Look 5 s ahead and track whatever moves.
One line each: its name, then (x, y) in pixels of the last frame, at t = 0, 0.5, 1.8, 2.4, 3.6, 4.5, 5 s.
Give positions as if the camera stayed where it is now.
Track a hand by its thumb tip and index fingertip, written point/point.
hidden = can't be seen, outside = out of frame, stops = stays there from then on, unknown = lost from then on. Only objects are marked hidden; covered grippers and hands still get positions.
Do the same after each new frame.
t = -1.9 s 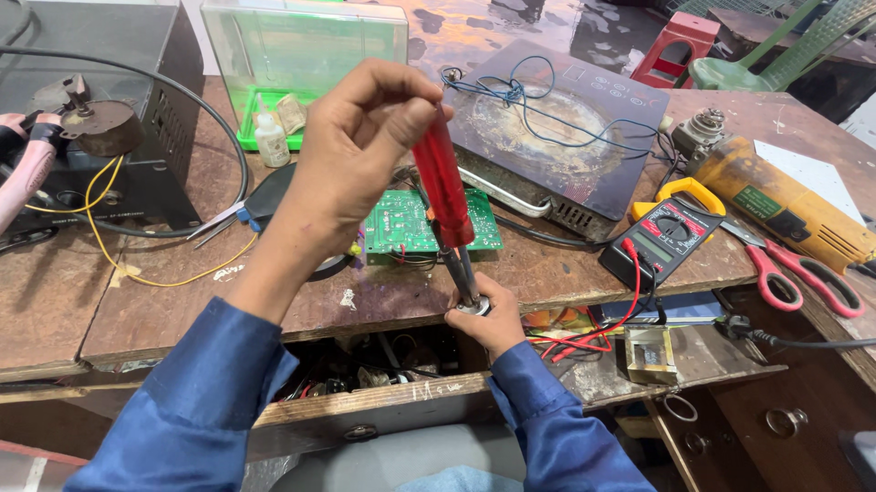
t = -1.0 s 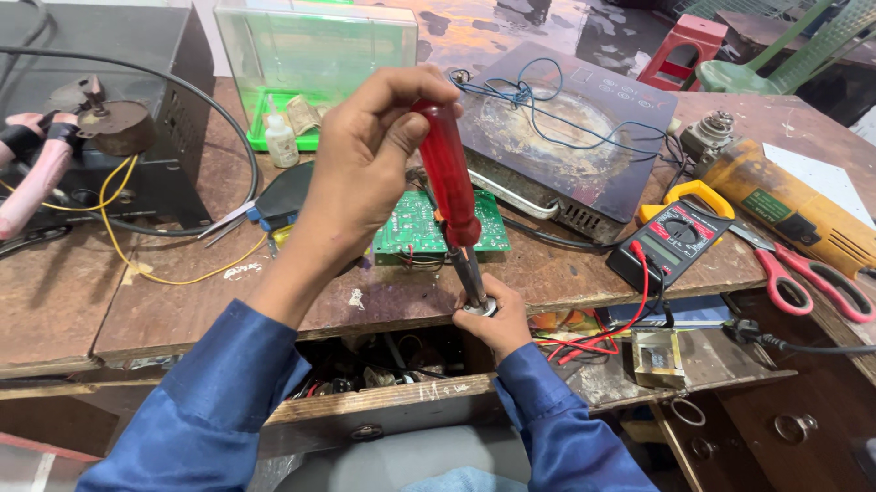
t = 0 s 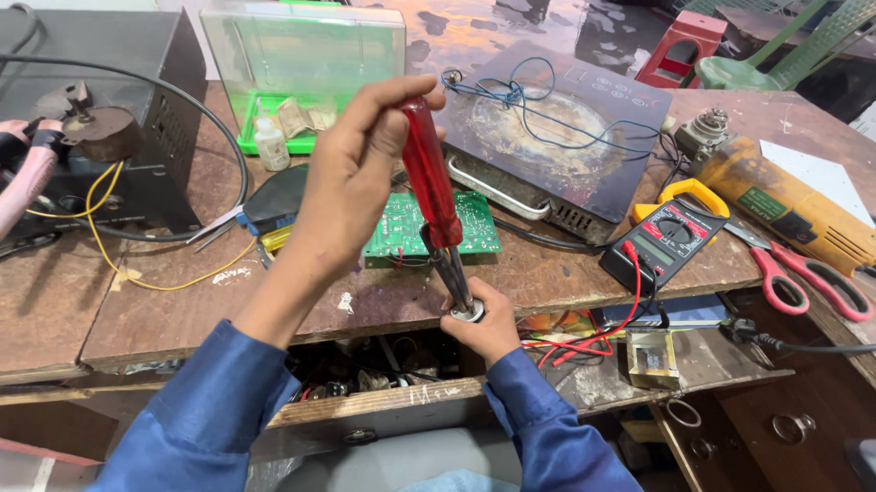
red-handled screwdriver: (438, 208) (433, 213) (394, 200) (411, 242) (373, 241) (372, 247) (387, 234)
left hand: (407, 115)/(429, 84) (414, 131)/(423, 92) (385, 113)/(391, 125) (363, 138)/(371, 157) (292, 150)/(306, 169) (286, 158)/(301, 174) (328, 138)/(335, 157)
right hand: (446, 320)/(452, 309) (444, 320)/(452, 309) (446, 324)/(452, 311) (447, 324)/(458, 297) (458, 314)/(470, 299) stops

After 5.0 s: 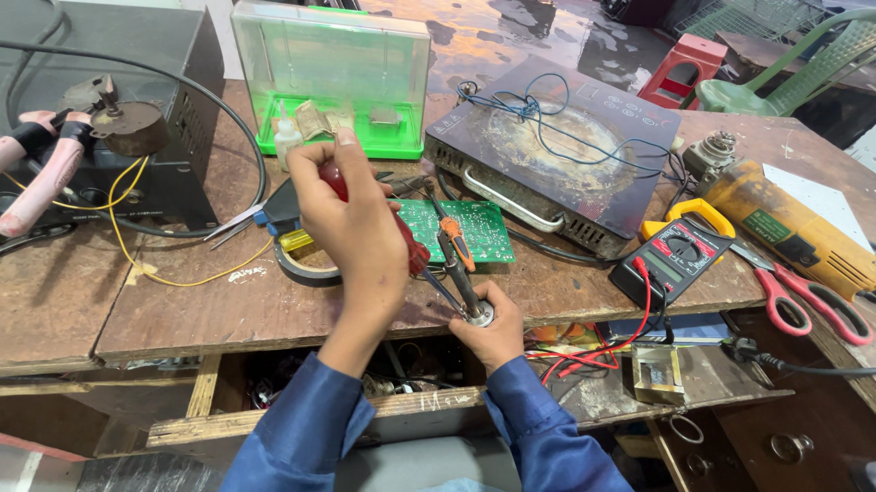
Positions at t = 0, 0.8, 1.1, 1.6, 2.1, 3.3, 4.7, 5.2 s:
red-handled screwdriver: (401, 239) (405, 247) (395, 265) (413, 284) (384, 264) (382, 302) hidden hidden
black soldering iron: (476, 312) (479, 318) (478, 316) (480, 316) (479, 317) (474, 318) (475, 283) (475, 293)
left hand: (348, 143)/(353, 161) (342, 151)/(351, 167) (353, 193)/(339, 196) (352, 212)/(371, 219) (312, 186)/(312, 189) (322, 264)/(340, 266) (425, 360)/(426, 354) (459, 315)/(468, 289)
right hand: (452, 321)/(468, 309) (459, 327)/(470, 313) (457, 329)/(468, 313) (456, 332)/(469, 316) (456, 329)/(469, 314) (454, 332)/(465, 317) (450, 286)/(464, 278) (452, 314)/(457, 280)

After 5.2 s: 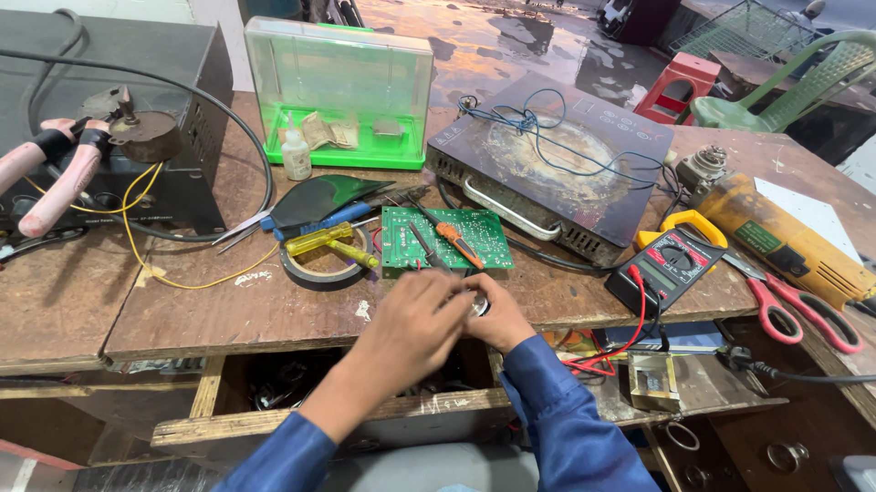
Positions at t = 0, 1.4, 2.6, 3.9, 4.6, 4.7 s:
black soldering iron: (474, 301) (443, 307) (441, 305) (444, 313) (434, 328) (437, 328)
orange and black toothbrush: (446, 231) (446, 231) (351, 289) (359, 295) (343, 313) (373, 342)
left hand: (459, 322)/(467, 296) (406, 255)/(401, 246) (333, 323)/(338, 302) (346, 336)/(356, 287) (338, 352)/(346, 316) (354, 371)/(366, 330)
right hand: (451, 322)/(456, 288) (439, 322)/(454, 305) (434, 321)/(455, 314) (449, 326)/(461, 325) (433, 354)/(464, 337) (434, 353)/(464, 337)

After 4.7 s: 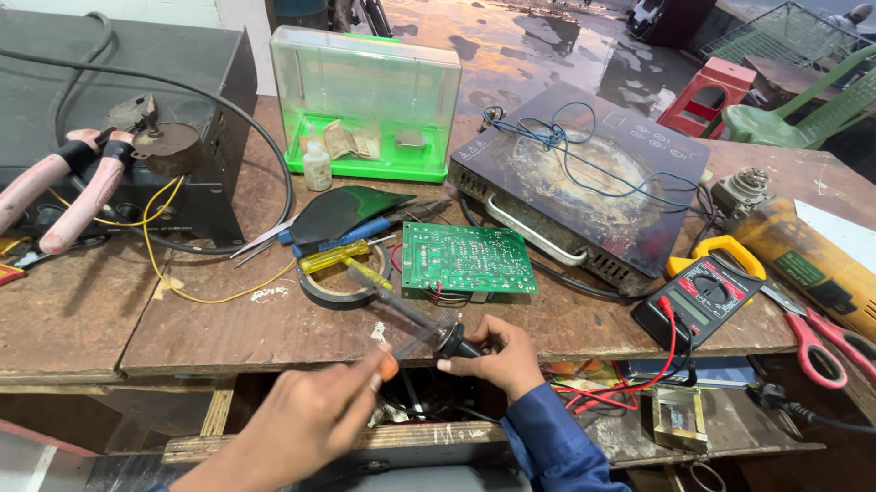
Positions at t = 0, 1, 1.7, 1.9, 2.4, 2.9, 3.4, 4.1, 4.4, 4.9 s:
black soldering iron: (450, 340) (450, 329) (455, 326) (452, 327) (453, 328) (460, 333) (445, 380) (442, 372) (441, 381) (438, 404)
orange and black toothbrush: (387, 366) (393, 367) (391, 360) (372, 345) (348, 320) (251, 313) (222, 280) (235, 287) (221, 295) (221, 295)
left hand: (366, 386)/(380, 344) (366, 393)/(378, 341) (367, 382)/(380, 332) (359, 371)/(370, 318) (333, 346)/(341, 295) (212, 362)/(236, 291) (212, 315)/(212, 266) (238, 309)/(227, 274) (321, 340)/(317, 300) (446, 417)/(404, 354)
right hand: (446, 366)/(478, 351) (442, 352)/(476, 343) (446, 349)/(480, 340) (447, 349)/(481, 341) (447, 349)/(482, 341) (460, 357)/(486, 343) (452, 401)/(463, 363) (459, 374)/(463, 364) (472, 371)/(461, 357) (539, 377)/(542, 339)

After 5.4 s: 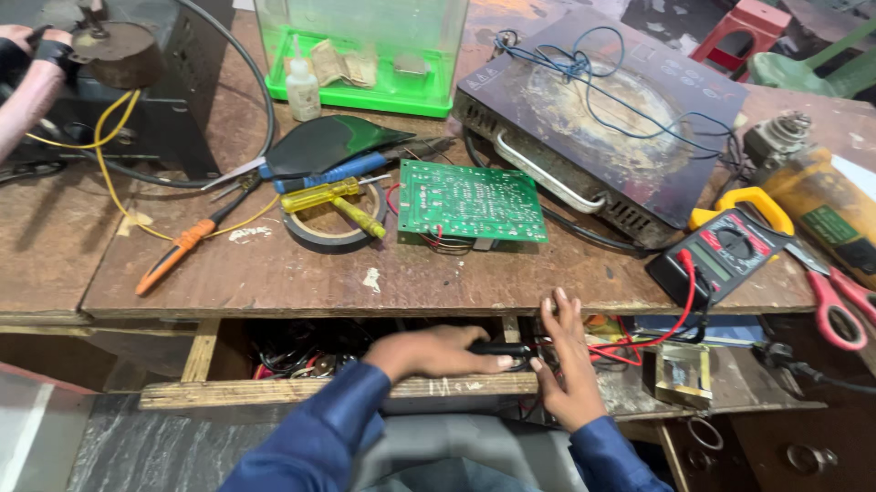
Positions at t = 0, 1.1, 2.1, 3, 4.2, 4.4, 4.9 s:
black soldering iron: (458, 348) (381, 348) hidden hidden hidden hidden hidden
wooden drawer: (342, 395) (338, 392) (354, 342) (360, 333) stops
left hand: (505, 363)/(480, 341) (449, 380)/(428, 357) (410, 335)/(397, 305) (403, 330)/(392, 304) (375, 321)/(395, 294) (379, 335)/(394, 305) (288, 270)/(261, 238)
right hand: (534, 365)/(543, 303) (532, 327)/(549, 295) (530, 313)/(539, 297) (514, 322)/(535, 297) (517, 326)/(535, 279) (515, 332)/(546, 255) (503, 229)/(527, 233)

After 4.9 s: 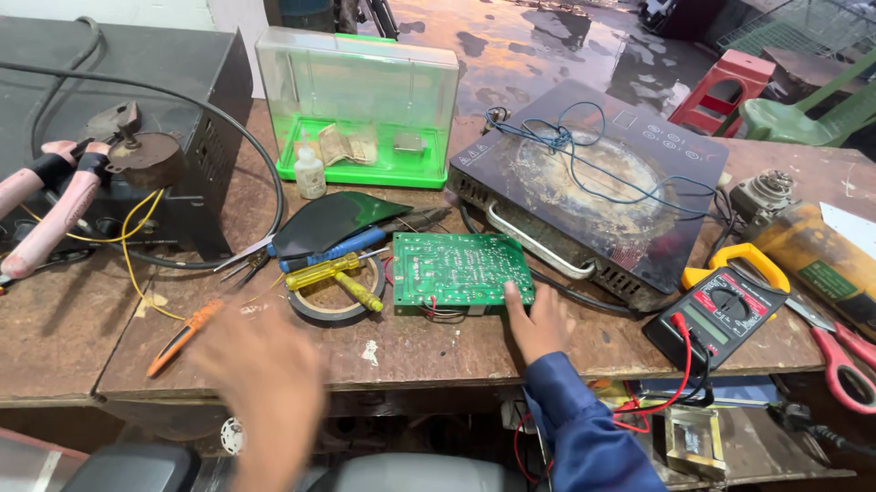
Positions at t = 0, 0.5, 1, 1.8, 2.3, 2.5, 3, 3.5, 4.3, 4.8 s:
orange and black toothbrush: (203, 317) (197, 312) (423, 298) (440, 280) (432, 284) (441, 292) (417, 273) (405, 253) hidden hidden
left hand: (294, 334)/(269, 303) (208, 335)/(186, 342) (422, 334)/(428, 284) (424, 295)/(446, 272) (412, 315)/(441, 276) (415, 312)/(441, 279) (407, 283)/(421, 267) (398, 273)/(407, 244) (363, 270)/(373, 245) (305, 241)/(323, 213)
right hand: (506, 283)/(531, 285) (503, 304)/(518, 307) (499, 307)/(523, 286) (488, 325)/(541, 278) (485, 327)/(532, 278) (482, 328)/(533, 279) (482, 330)/(535, 277) (481, 331)/(535, 279) (478, 332)/(532, 280) (481, 328)/(517, 285)

